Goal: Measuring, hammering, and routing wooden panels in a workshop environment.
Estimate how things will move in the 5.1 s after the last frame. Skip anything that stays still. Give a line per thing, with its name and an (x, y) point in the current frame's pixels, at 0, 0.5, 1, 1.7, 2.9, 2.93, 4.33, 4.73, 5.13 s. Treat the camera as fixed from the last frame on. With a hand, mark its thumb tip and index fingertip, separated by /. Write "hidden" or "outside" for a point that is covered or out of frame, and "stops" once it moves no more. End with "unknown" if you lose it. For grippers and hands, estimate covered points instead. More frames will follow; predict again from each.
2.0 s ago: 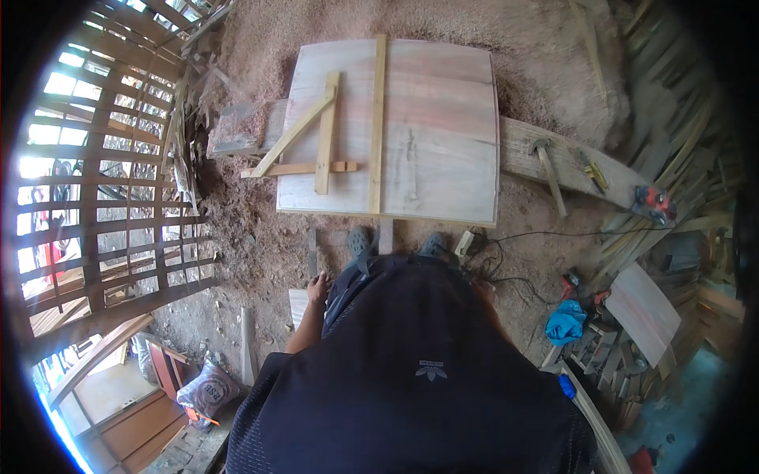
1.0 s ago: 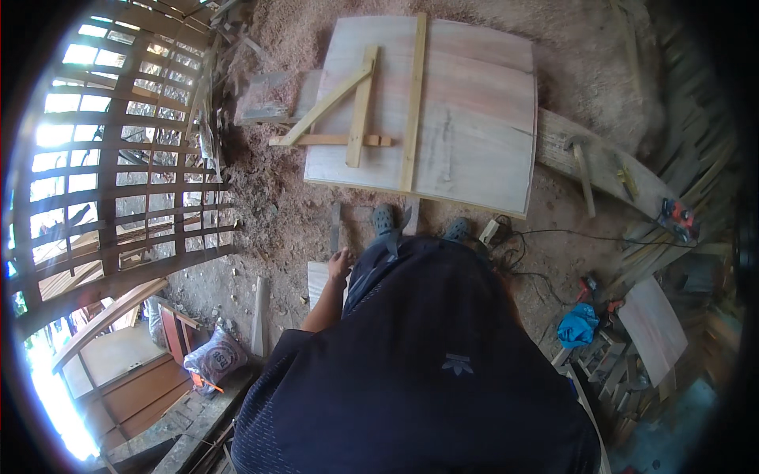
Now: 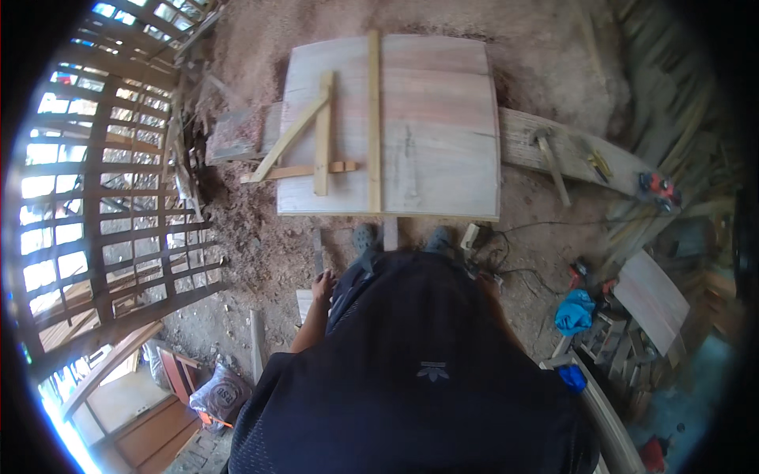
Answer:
left hand: (328, 267)/(329, 269) (327, 252)/(330, 254) (314, 221)/(323, 223) (298, 200)/(314, 204) (304, 196)/(310, 201) (303, 195)/(303, 199) (391, 153)/(376, 144) (374, 143)/(361, 135) (367, 141)/(354, 134)
right hand: (477, 273)/(476, 273) (476, 279)/(476, 278) (471, 289)/(470, 289) (466, 301)/(465, 302) (472, 296)/(473, 296) (470, 296)/(472, 296) (479, 303)/(478, 303) (470, 315)/(471, 314) (469, 316)/(469, 315)

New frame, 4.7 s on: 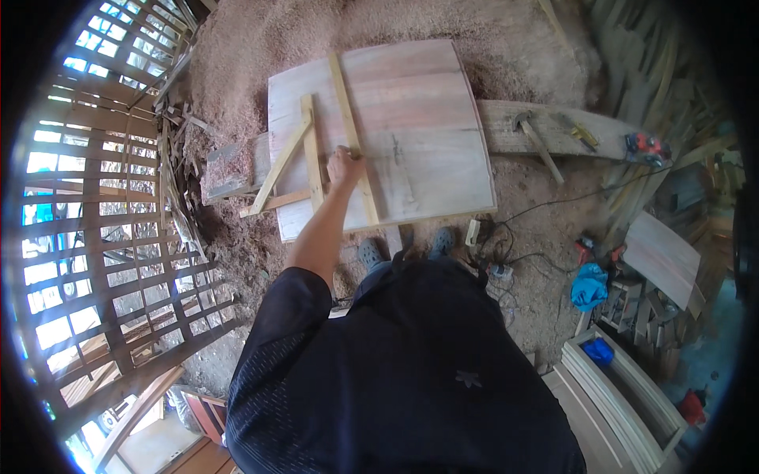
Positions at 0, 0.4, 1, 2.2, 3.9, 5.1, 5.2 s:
blue pen: hidden hidden hidden (497, 291) (603, 183) (631, 143) (631, 141)
left hand: (362, 157)/(347, 152) (354, 156)/(341, 151) (348, 156)/(333, 150) (322, 164)/(334, 172) (364, 258)/(365, 264) (379, 291)/(378, 298) (378, 288)/(377, 295)
right hand: (486, 307)/(486, 306) (485, 308)/(485, 307) (486, 308)/(486, 307) (492, 283)/(491, 288) (622, 200)/(624, 206) (621, 146)/(630, 146) (623, 144)/(632, 143)

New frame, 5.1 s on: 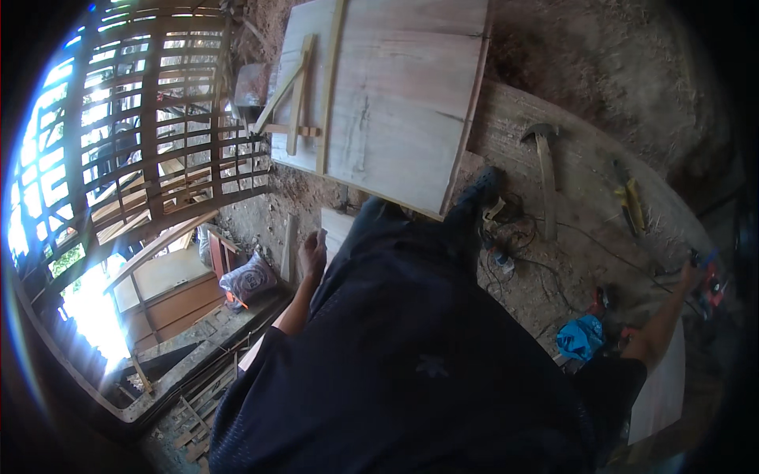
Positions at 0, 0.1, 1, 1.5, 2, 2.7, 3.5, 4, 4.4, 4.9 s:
black tape measure with yellow blade: (696, 257) (698, 259) (278, 224) (247, 224) (252, 235) (255, 233) (299, 201) (308, 193) (309, 188) (307, 187)
blue pen: (707, 260) (708, 258) (364, 254) (378, 227) (335, 187) (364, 201) (499, 241) (499, 230) (496, 232) (493, 230)
left hand: (322, 230)/(325, 233) (322, 227)/(325, 231) (363, 216)/(385, 219) (327, 230)/(350, 185) (326, 237)/(343, 181) (331, 217)/(353, 208) (343, 184)/(348, 184) stops
right hand: (694, 251)/(704, 260) (698, 252)/(708, 261) (351, 236)/(363, 228) (347, 226)/(361, 225) (329, 229)/(343, 214) (342, 218)/(357, 219) (467, 236)/(472, 242) (464, 217)/(478, 228) (463, 219)/(475, 231) (463, 218)/(472, 231)

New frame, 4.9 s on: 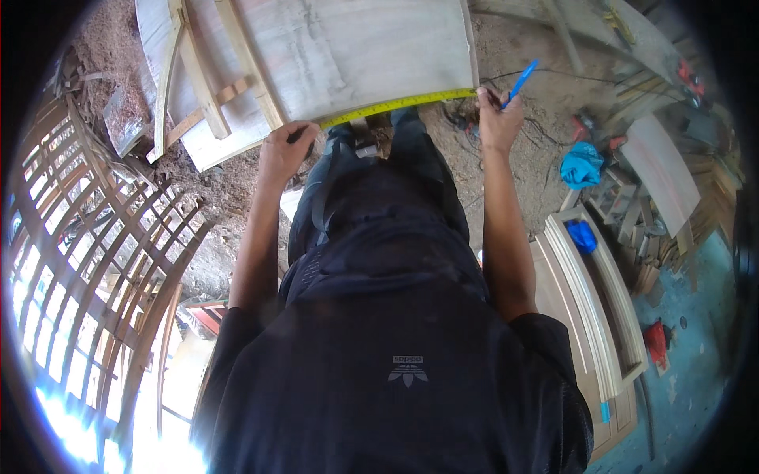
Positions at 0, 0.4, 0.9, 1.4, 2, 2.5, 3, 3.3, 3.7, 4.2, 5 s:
black tape measure with yellow blade: (298, 135) (303, 133) (305, 122) stops

